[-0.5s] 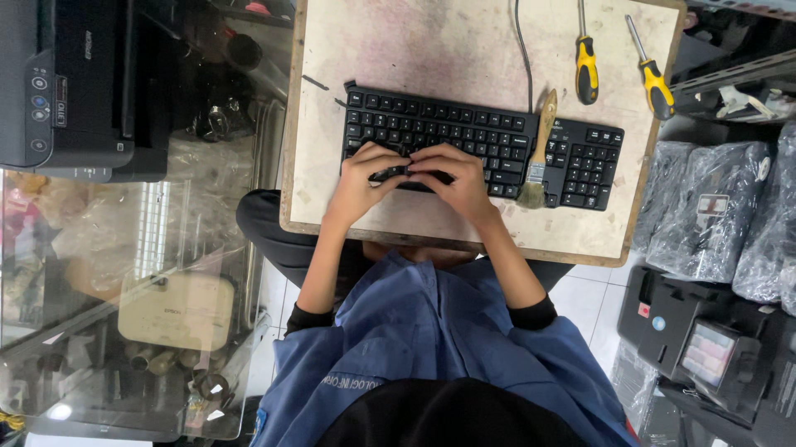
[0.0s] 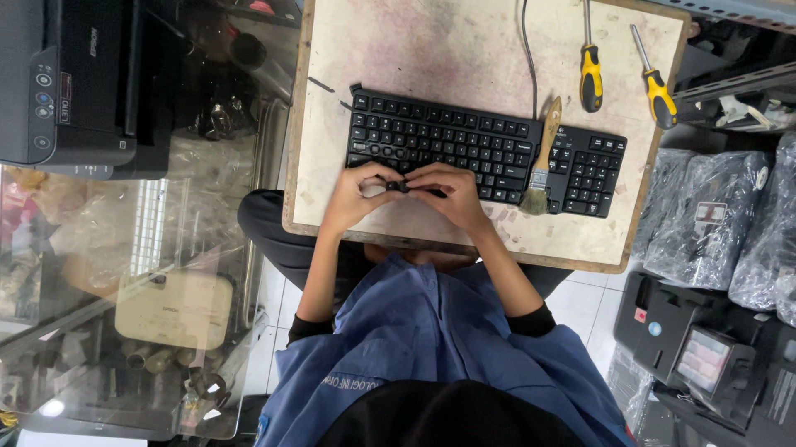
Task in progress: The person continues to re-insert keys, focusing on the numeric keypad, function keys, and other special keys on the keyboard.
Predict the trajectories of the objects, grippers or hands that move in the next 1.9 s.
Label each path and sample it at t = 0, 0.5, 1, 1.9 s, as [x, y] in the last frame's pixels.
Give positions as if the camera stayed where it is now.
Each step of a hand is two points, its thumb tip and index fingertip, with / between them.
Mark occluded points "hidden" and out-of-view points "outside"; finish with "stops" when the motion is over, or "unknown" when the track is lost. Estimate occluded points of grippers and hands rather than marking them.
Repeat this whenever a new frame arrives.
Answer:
black keycap: [403, 187] [399, 157] [400, 151] [401, 149]
black keycap: [392, 186] [368, 160] [363, 150] [367, 149]
left hand: [404, 196]/[402, 177] [372, 164]/[364, 158] [367, 153]/[352, 147] [361, 145]/[358, 144]
right hand: [410, 191]/[407, 182] [403, 155]/[398, 153] [400, 153]/[399, 152] [402, 149]/[410, 164]

